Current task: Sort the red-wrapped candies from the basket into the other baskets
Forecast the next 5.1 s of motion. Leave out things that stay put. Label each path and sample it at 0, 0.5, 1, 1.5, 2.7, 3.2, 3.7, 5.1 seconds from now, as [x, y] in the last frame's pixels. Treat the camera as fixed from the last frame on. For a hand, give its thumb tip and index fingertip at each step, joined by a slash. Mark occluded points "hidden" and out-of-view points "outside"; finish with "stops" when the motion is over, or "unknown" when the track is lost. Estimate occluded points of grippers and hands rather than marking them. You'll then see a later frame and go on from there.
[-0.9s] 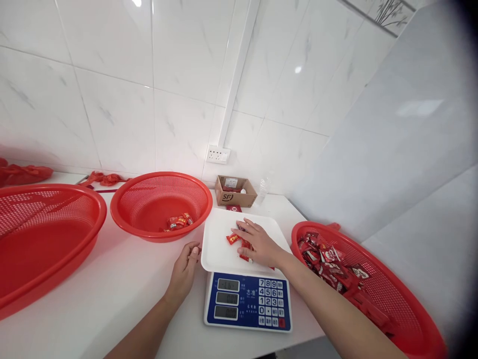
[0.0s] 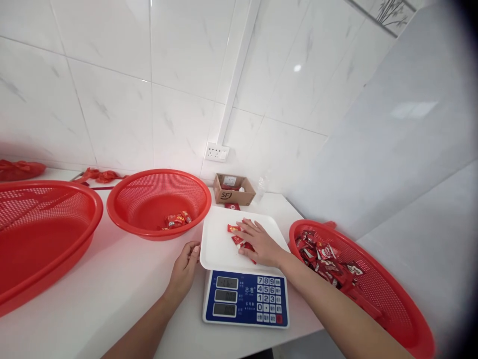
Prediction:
large empty red basket: [33, 239] [33, 239] [33, 239] [33, 239] [33, 239] [33, 239] outside [77, 307]
small round red basket with a few candies: [159, 203] [159, 203] [159, 203] [159, 203] [159, 203] [159, 203] [159, 203] [43, 194]
left hand: [198, 246]/[202, 246] [198, 245]/[202, 246] [199, 246]/[203, 247] [199, 246]/[204, 248] [140, 268]/[140, 261] [87, 272]/[80, 248] [107, 283]/[137, 253] [99, 219]/[103, 207]
right hand: [238, 249]/[232, 230] [238, 218]/[240, 226] [240, 226]/[238, 220] [232, 235]/[233, 229] [246, 239]/[241, 229] [242, 245]/[237, 240] [242, 245]/[237, 240] [244, 241]/[245, 242]

